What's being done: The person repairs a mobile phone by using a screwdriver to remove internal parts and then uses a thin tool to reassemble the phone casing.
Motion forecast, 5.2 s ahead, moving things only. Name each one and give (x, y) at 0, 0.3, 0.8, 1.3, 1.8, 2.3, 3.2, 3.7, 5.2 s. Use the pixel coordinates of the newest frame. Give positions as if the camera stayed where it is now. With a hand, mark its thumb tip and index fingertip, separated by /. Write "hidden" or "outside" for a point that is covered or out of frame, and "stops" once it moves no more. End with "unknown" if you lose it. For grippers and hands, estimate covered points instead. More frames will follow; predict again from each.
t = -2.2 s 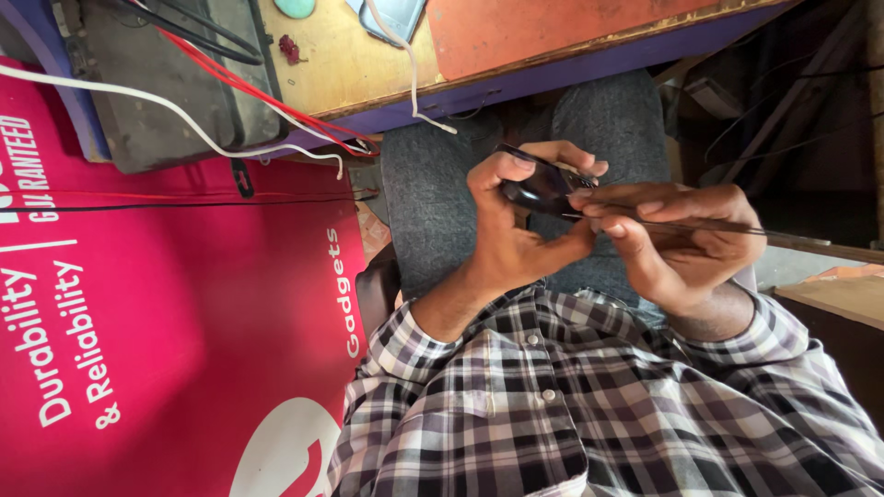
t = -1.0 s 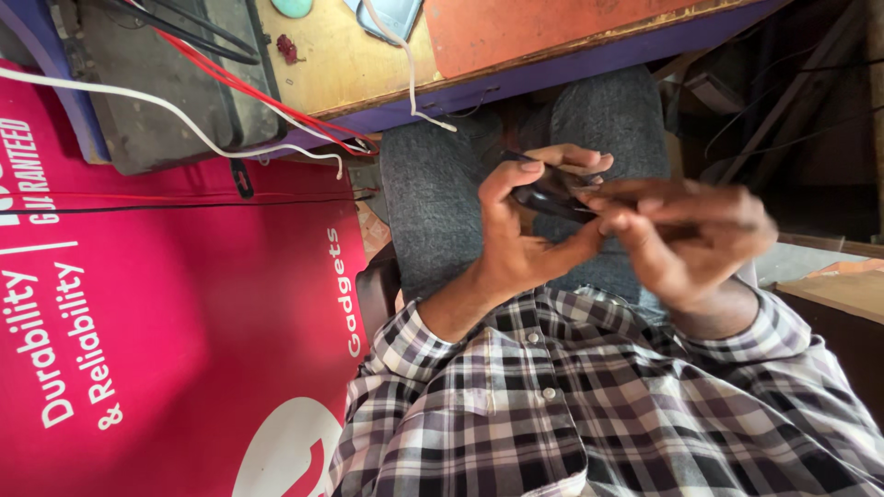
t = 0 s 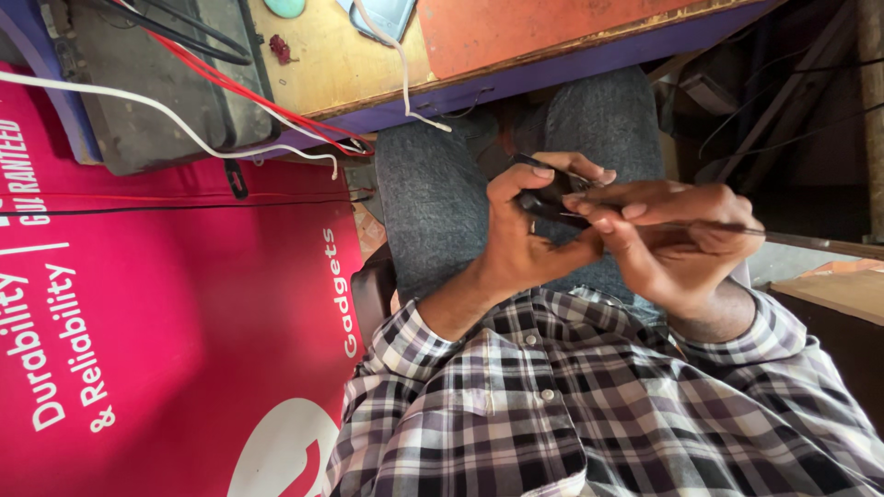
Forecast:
black keypad mobile phone: (555, 196) (554, 195) (564, 205) (545, 185) (568, 188) (574, 172) (537, 17) (548, 30) (555, 22)
thin dark metal tweezers: (670, 222) (649, 215) (705, 191) (728, 288) (634, 225) (601, 208) (658, 51) (718, 55) (609, 139)
left hand: (611, 236)/(548, 175) (606, 238)/(543, 174) (618, 237)/(560, 182) (561, 210)/(524, 123) (508, 153)/(560, 144) (592, 217)/(554, 121) (545, 63)/outside (576, 78)/(506, 29) (586, 79)/(528, 29)
right hand: (614, 211)/(634, 200) (599, 221)/(636, 210) (625, 210)/(642, 202) (680, 265)/(704, 249) (560, 225)/(599, 187) (562, 210)/(576, 181) (607, 42)/(619, 24) (644, 42)/(684, 19) (574, 87)/(585, 92)

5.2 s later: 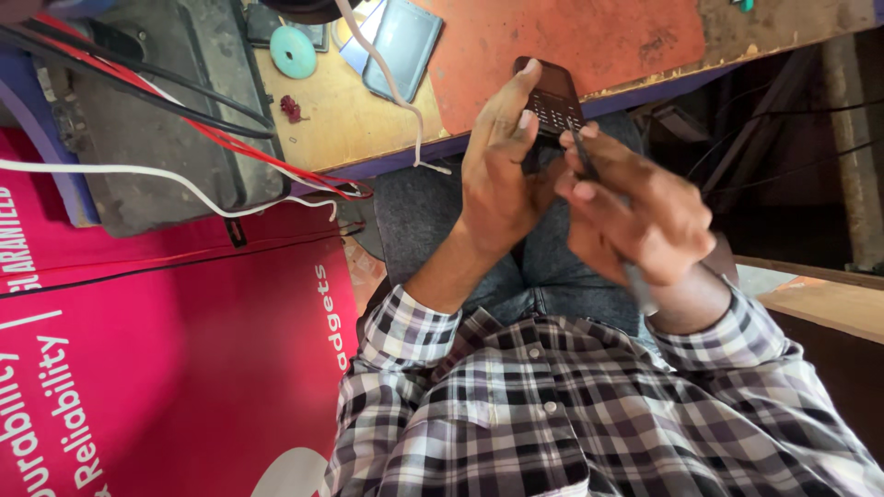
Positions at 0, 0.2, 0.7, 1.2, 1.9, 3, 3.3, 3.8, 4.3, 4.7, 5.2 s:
black keypad mobile phone: (552, 102) (553, 102) (547, 104) (548, 101) (526, 97) (514, 91) (520, 87) (515, 86) (515, 90) (518, 88) (518, 96)
thin dark metal tweezers: (608, 214) (623, 176) (709, 155) (635, 161) (645, 129) (620, 89) (587, 149) (661, 101) (647, 82) (594, 154) (634, 75)
left hand: (582, 147)/(529, 113) (582, 147)/(531, 106) (569, 130)/(515, 87) (571, 134)/(522, 85) (546, 136)/(484, 91) (490, 116)/(450, 79) (492, 106)/(446, 71) (503, 103)/(460, 61) (510, 109)/(463, 62) (508, 106)/(461, 66) (520, 119)/(473, 70)
right hand: (573, 165)/(584, 173) (602, 149)/(619, 150) (658, 133)/(685, 123) (608, 150)/(623, 146) (584, 119)/(612, 104) (576, 98)/(596, 95) (558, 134)/(578, 129) (616, 97)/(635, 87) (605, 85)/(623, 76) (561, 146)/(584, 141) (592, 88)/(616, 75)

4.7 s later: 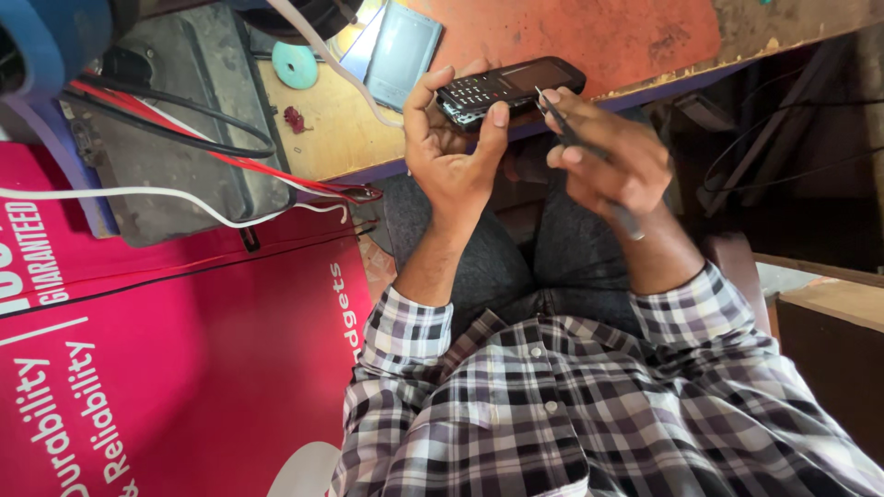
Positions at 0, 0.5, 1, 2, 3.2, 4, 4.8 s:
thin dark metal tweezers: (586, 156) (624, 74) (653, 93) (583, 135) (649, 57) (660, 62) (661, 62)
left hand: (499, 110)/(450, 72) (512, 122)/(461, 76) (502, 113)/(454, 74) (506, 111)/(455, 73) (501, 113)/(451, 67) (498, 109)/(444, 53) (492, 105)/(439, 48)
right hand: (553, 148)/(574, 144) (581, 90)/(605, 75) (611, 91)/(632, 79) (564, 126)/(576, 120) (606, 75)/(626, 61) (625, 76)/(646, 64) (621, 73)/(638, 65)

